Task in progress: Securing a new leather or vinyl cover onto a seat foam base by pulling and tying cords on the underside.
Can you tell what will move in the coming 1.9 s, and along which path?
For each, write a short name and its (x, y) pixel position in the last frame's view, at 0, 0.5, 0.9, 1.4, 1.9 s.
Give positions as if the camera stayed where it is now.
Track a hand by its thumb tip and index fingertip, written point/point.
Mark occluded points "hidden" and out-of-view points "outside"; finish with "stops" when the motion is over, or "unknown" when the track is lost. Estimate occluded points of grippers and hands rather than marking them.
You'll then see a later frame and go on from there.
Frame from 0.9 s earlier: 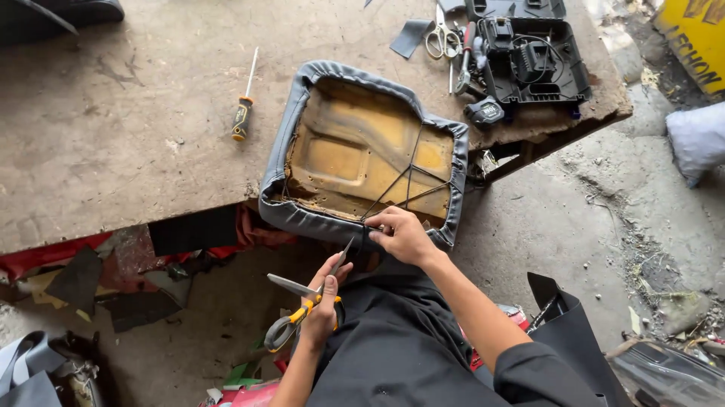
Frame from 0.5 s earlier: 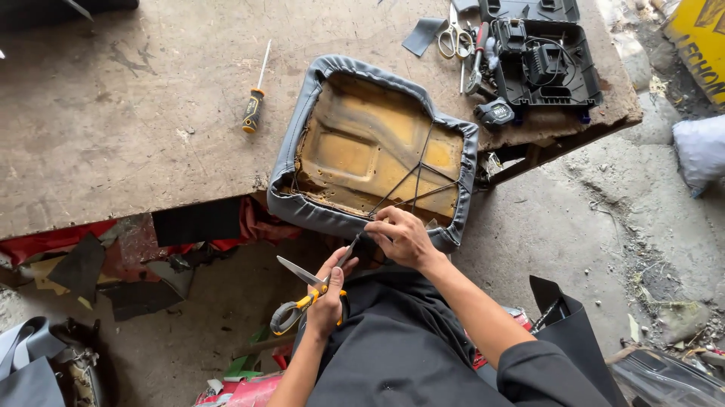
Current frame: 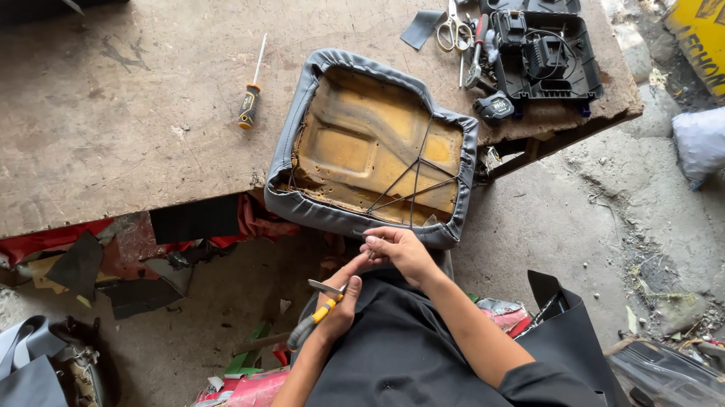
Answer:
large scissors with yellow and grey handles: (336, 297) (335, 296) (326, 292) (329, 283) (334, 279)
left hand: (357, 277)/(366, 256) (356, 276)/(364, 256) (345, 269)/(354, 250) (347, 261)/(353, 242) (349, 258)/(355, 238)
right hand: (367, 242)/(365, 237) (376, 224)/(372, 211) (368, 227)/(366, 219) stops

